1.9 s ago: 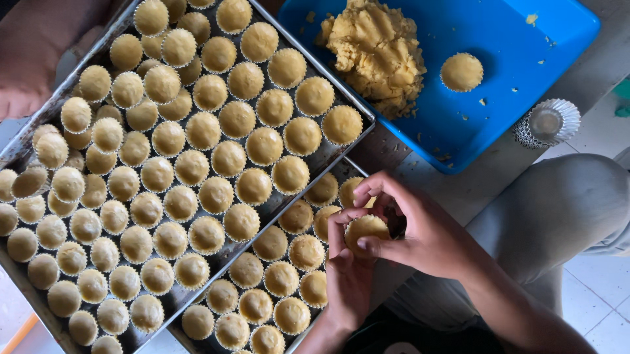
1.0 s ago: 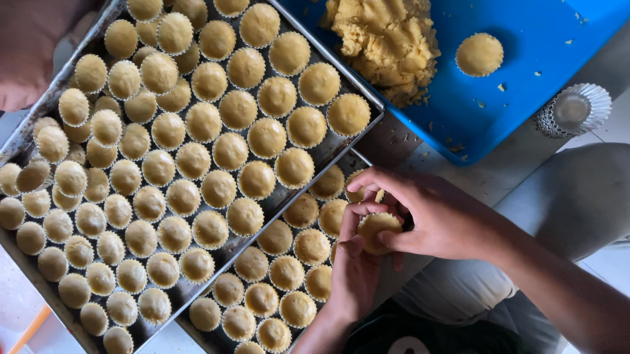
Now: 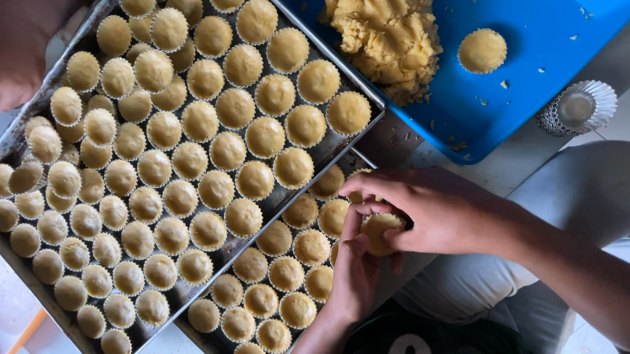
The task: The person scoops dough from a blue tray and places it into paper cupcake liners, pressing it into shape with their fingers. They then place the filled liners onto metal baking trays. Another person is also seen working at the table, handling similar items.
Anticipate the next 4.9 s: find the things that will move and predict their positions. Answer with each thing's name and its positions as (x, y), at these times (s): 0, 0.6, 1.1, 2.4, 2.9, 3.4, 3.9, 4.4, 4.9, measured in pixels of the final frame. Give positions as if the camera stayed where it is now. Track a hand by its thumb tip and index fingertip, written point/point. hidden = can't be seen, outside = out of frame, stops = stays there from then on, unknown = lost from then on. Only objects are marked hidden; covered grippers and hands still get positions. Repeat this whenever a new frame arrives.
dough-lined fluted tart mold: (381, 234) (370, 230) (369, 230) (370, 228) outside outside stops
silver fluted tart mold: (585, 106) (585, 106) (585, 106) (585, 106) (585, 106) (594, 103) (556, 138) (395, 239) (394, 238)
left hand: (367, 238)/(387, 214) (364, 253)/(364, 208) (359, 253)/(362, 211) (335, 253)/(353, 203) (309, 238)/(349, 199) (323, 240)/(378, 223) (370, 249)/(386, 218) (397, 235)/(388, 223) (395, 234)/(386, 222)
right hand: (368, 246)/(343, 197) (373, 215)/(374, 203) (365, 222)/(372, 197) (375, 252)/(377, 200) (509, 26)/outside (595, 87)/(625, 65) (566, 130)/(572, 125) (471, 90)/(477, 41) (460, 87)/(469, 42)

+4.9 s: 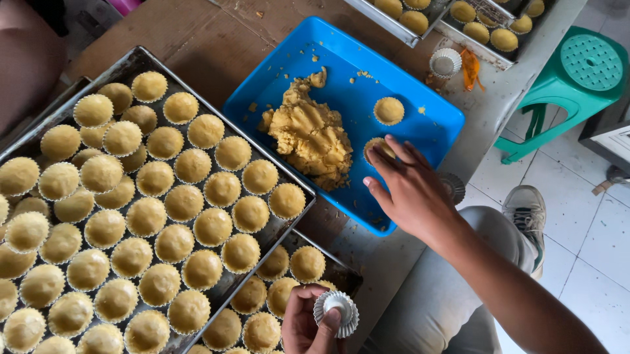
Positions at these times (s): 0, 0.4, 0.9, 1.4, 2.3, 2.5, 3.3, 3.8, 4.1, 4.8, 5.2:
dough-lined fluted tart mold: (379, 150) (380, 156) (410, 140) stops
silver fluted tart mold: (336, 313) (335, 315) (329, 302) (330, 302) (331, 303) (329, 304) (333, 307) (332, 307) (324, 301) (326, 311) (315, 307)
lump of yellow dough: hidden hidden hidden hidden hidden hidden (352, 189) (360, 194) (343, 252) (328, 311) (318, 309)
left hand: (335, 308)/(328, 298) (335, 311)/(328, 299) (321, 309)/(312, 291) (321, 316)/(313, 291) (320, 313)/(313, 293) (318, 314)/(311, 293) (322, 313)/(314, 298) (320, 313)/(314, 297) (310, 312)/(306, 295) (319, 304)/(306, 309) (307, 298)/(311, 281)
right hand: (367, 182)/(367, 151) (371, 175)/(376, 151) (384, 157)/(392, 129) (341, 173)/(358, 181) (348, 196)/(346, 194) (356, 190)/(337, 189) (354, 198)/(350, 184) (352, 199)/(336, 189) (345, 262)/(329, 249) (340, 296)/(340, 283) (346, 188)/(340, 187)

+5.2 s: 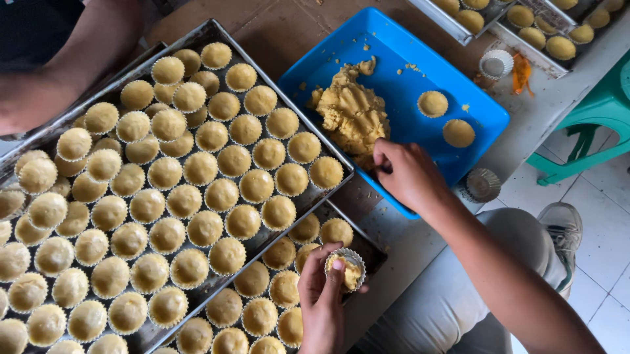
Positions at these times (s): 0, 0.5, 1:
small pinch of yellow dough: hidden (384, 178) (345, 249)
left hand: (339, 260)/(344, 247) (334, 260)/(340, 242) (326, 263)/(339, 238)
right hand: (387, 169)/(382, 167) (396, 184)/(393, 179) (359, 260)/(347, 249)

